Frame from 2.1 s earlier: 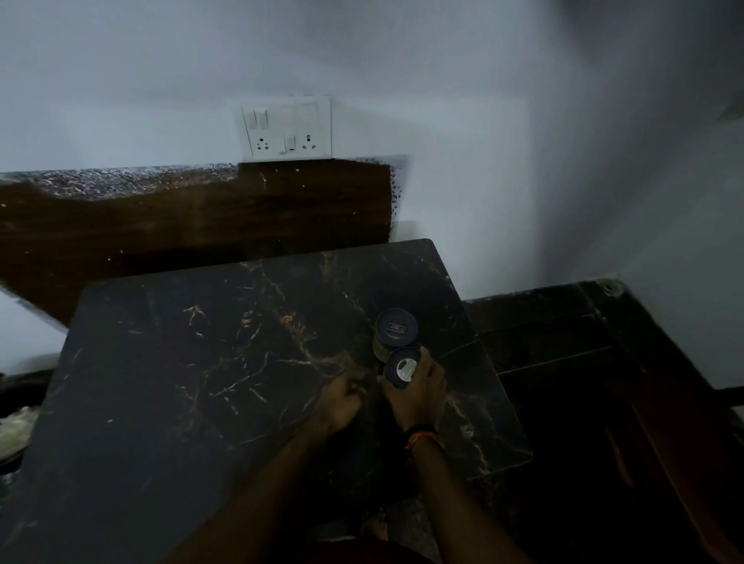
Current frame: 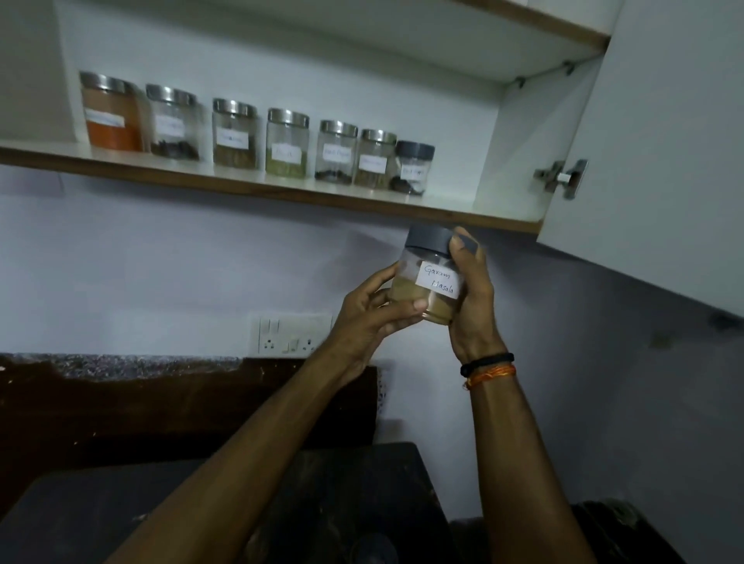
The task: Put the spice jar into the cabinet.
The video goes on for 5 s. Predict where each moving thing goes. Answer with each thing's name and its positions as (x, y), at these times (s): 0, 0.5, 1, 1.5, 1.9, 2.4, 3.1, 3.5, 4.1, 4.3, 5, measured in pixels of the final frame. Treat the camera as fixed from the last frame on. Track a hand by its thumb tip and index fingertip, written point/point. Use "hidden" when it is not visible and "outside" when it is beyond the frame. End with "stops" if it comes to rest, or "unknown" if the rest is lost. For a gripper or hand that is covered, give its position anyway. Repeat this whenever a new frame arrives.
grey-lidded garam masala jar: (431, 274) (470, 188) (472, 157) (458, 170) (450, 173) (444, 178) stops
left hand: (422, 307)/(407, 269) (457, 224)/(448, 178) (412, 227)/(412, 191) (405, 227)/(412, 192) (404, 227)/(414, 192) (404, 227)/(414, 191) (419, 223)/(408, 197) (423, 212)/(413, 198) (390, 375)/(401, 345) (381, 460)/(388, 426) outside

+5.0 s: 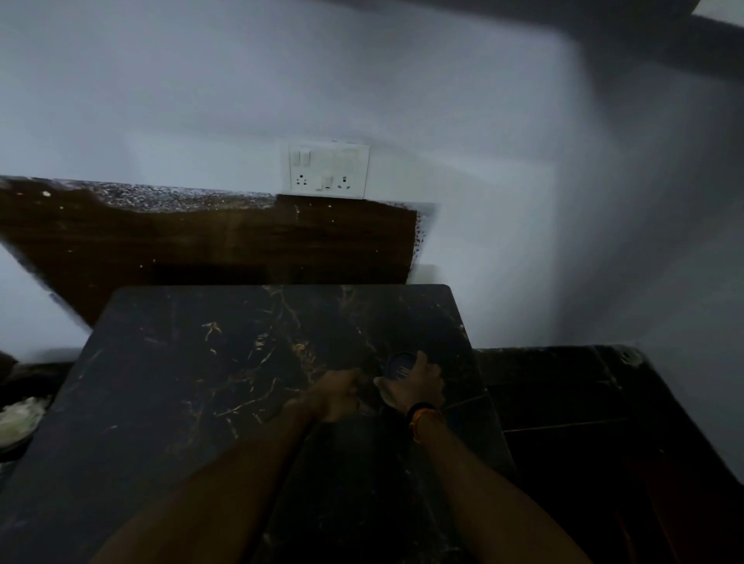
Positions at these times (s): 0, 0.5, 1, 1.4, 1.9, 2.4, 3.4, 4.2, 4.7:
grey-lidded coriander powder jar: (400, 372) (395, 375) (373, 357) (374, 342) (388, 324) (428, 215) outside outside outside
left hand: (358, 399)/(361, 383) (354, 410)/(360, 400) (344, 352)/(365, 362) (373, 368)/(358, 331) (375, 339)/(374, 319) (417, 246)/(412, 208) outside outside outside
right hand: (375, 379)/(421, 353) (381, 372)/(416, 350) (394, 352)/(386, 328) (381, 315)/(401, 308) (398, 302)/(398, 288) (431, 182)/(449, 166) outside outside outside

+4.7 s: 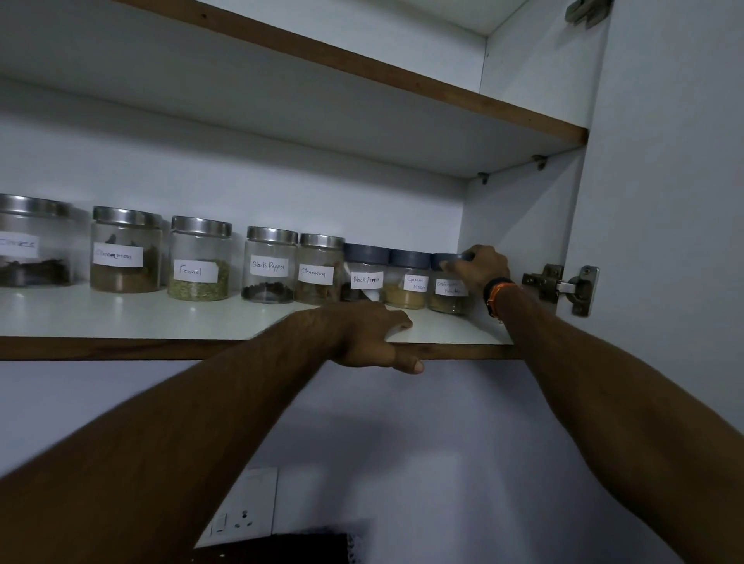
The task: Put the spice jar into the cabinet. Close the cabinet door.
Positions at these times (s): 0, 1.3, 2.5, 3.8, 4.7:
left hand: (422, 360)/(412, 317) (423, 360)/(410, 317) (376, 374)/(363, 334) unknown
right hand: (443, 262)/(460, 261) (460, 266)/(454, 257) (405, 303)/(397, 295) unknown

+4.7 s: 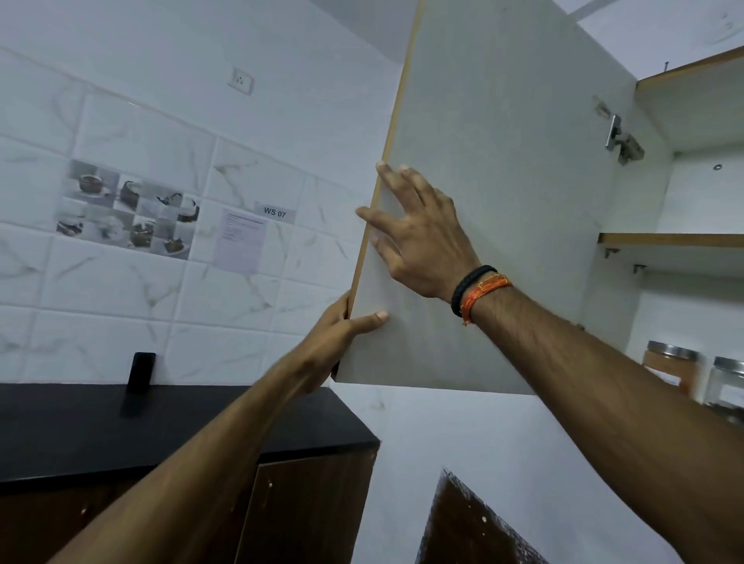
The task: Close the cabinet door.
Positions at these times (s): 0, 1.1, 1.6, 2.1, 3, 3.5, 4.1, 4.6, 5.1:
left-hinged wooden cabinet door: (488, 198) (638, 202) outside outside outside outside outside stops
left hand: (391, 313)/(387, 294) (653, 390)/(617, 272) outside outside outside outside outside unknown
right hand: (378, 239)/(366, 212) (595, 253)/(600, 234) outside outside outside outside unknown

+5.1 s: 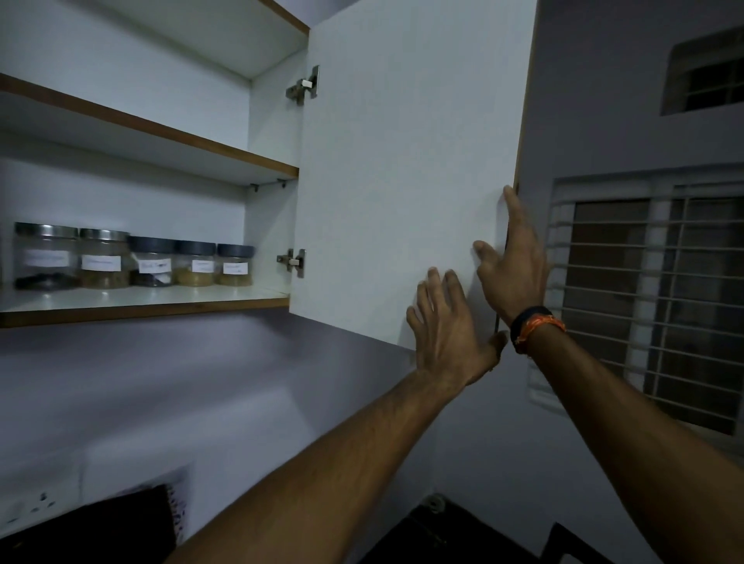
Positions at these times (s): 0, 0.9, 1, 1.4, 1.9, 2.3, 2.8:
right-hinged wooden cabinet door: (407, 163) (351, 178) (331, 175) (236, 153) (193, 135) (185, 142) (186, 154)
left hand: (506, 341)/(449, 271) (400, 381)/(355, 287) (366, 383)/(328, 293) (198, 371)/(177, 295) (70, 363)/(18, 279) (12, 389)/(8, 304) (16, 392)/(1, 311)
right hand: (479, 246)/(512, 192) (365, 238)/(408, 195) (329, 237)/(372, 192) (134, 255)/(199, 193) (95, 300)/(105, 246) (73, 365)/(75, 300) (59, 381)/(71, 309)

